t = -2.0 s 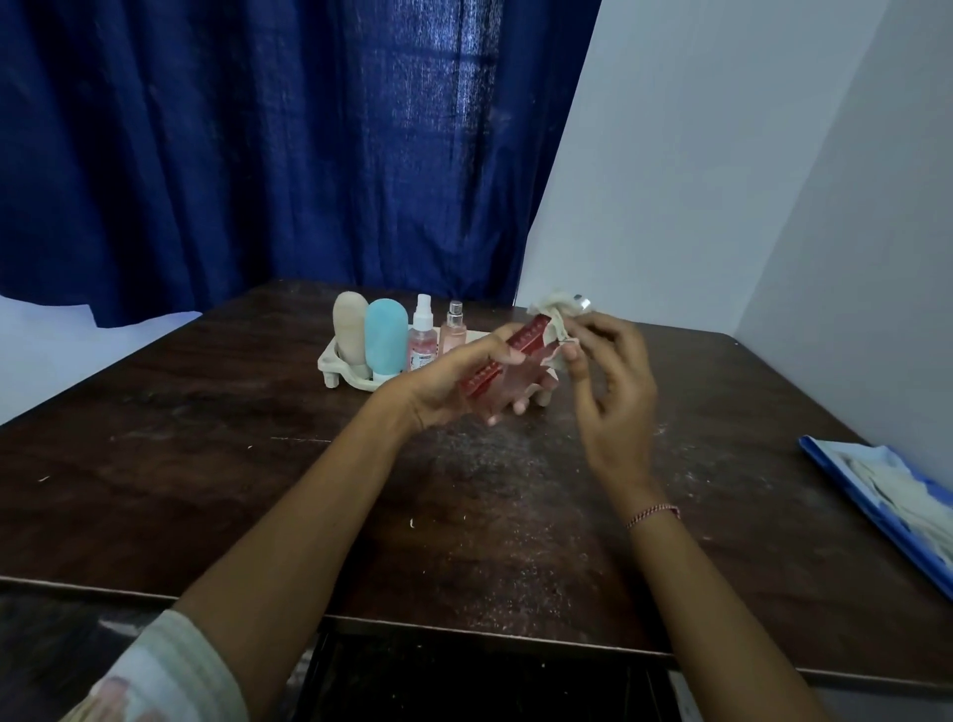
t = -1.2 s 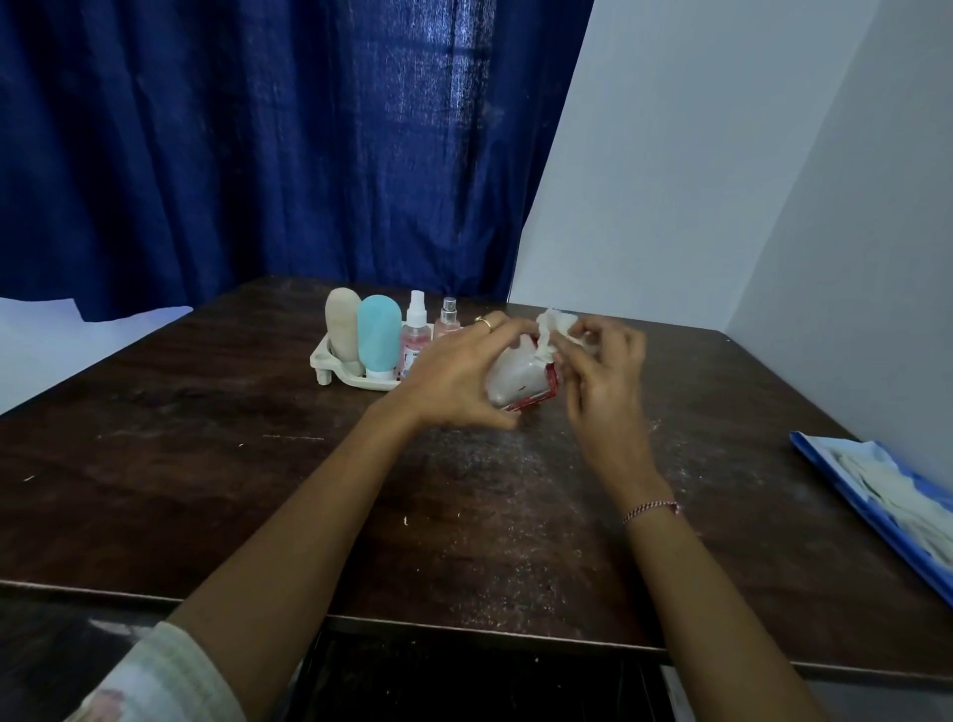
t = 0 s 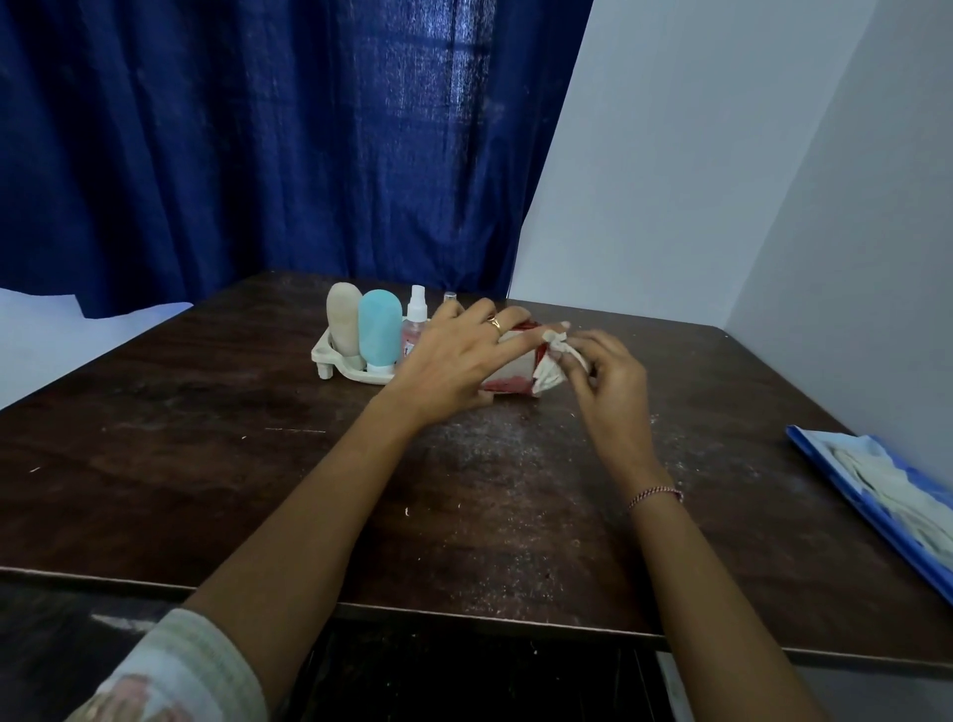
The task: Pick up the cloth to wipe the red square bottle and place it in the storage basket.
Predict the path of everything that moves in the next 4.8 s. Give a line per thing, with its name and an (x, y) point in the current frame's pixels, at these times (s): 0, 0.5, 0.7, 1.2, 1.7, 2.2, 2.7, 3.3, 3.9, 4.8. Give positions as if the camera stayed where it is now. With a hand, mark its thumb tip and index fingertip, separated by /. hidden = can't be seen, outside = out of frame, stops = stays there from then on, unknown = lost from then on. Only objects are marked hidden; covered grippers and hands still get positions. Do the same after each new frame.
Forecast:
red square perfume bottle: (512, 365) (510, 366) (519, 373) (540, 364) (529, 376) (521, 366) (531, 384) (505, 338) (477, 313) (485, 315)
small white wiping cloth: (554, 360) (548, 367) (574, 361) (588, 327) (571, 325) (584, 357) (592, 371) (547, 355) (509, 365) (489, 462)
left hand: (490, 398)/(537, 327) (496, 395)/(544, 317) (510, 405)/(565, 320) (557, 402)/(541, 290) (542, 406)/(529, 295) (530, 412)/(534, 291) (539, 429)/(558, 310) (530, 370)/(499, 275) (472, 291)/(513, 311) (519, 320)/(477, 264)
right hand: (556, 351)/(553, 344) (560, 353)/(548, 341) (585, 347)/(561, 347) (574, 342)/(593, 320) (591, 326)/(570, 317) (591, 326)/(579, 319) (611, 322)/(577, 336) (529, 354)/(539, 312) (511, 358)/(498, 343) (503, 377)/(518, 381)

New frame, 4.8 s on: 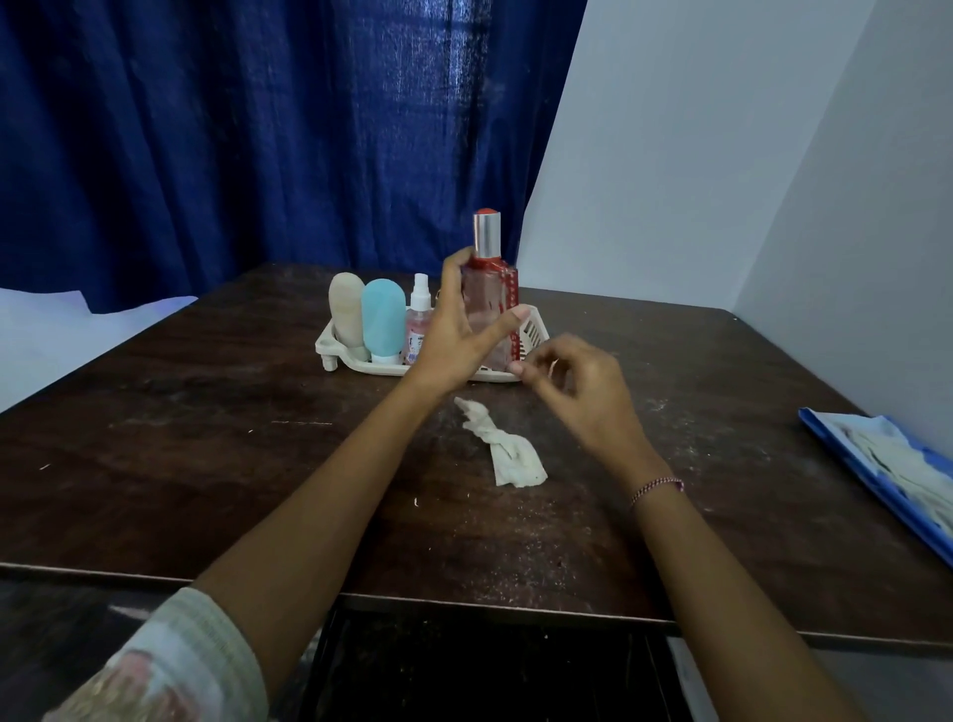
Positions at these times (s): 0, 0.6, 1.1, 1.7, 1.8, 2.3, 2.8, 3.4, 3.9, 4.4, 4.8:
red square perfume bottle: (490, 302) (519, 307) (518, 331) (519, 331) (519, 332) (515, 328) (515, 329) (506, 334) stops
small white wiping cloth: (506, 448) (506, 448) (506, 448) (506, 448) (506, 448) (506, 448) (506, 448) (506, 448) (485, 459) (610, 416) (798, 422)
left hand: (525, 306)/(481, 250) (489, 314)/(498, 261) (496, 342)/(500, 280) (518, 345)/(495, 279) (519, 342)/(493, 278) (517, 336)/(499, 278) (509, 318)/(504, 283) (484, 359)/(485, 356) (441, 388)/(454, 381) (468, 426)/(450, 398) (468, 425)/(447, 402)
right hand: (510, 365)/(525, 368) (512, 331)/(532, 300) (511, 350)/(527, 322) (511, 347)/(529, 324) (513, 345)/(528, 323) (518, 343)/(527, 319) (533, 329)/(548, 300) (502, 378)/(497, 362) (470, 459)/(460, 413) (640, 392)/(633, 380) (828, 430)/(800, 392)

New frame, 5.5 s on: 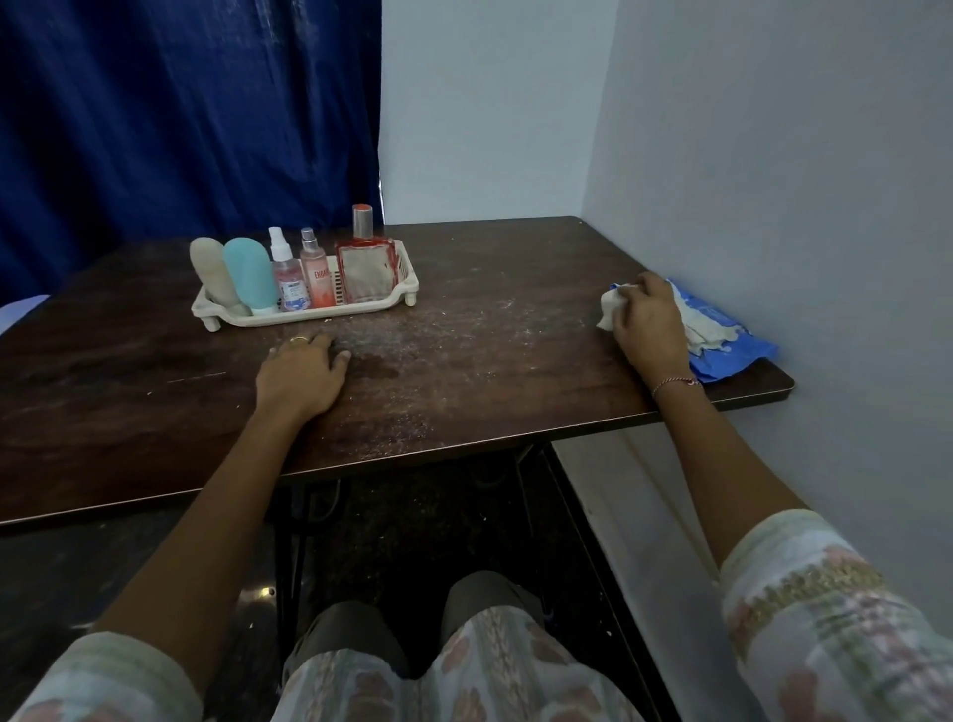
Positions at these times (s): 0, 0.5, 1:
right hand: (628, 301)/(628, 289) (621, 316)/(616, 315) (605, 310)/(611, 283)

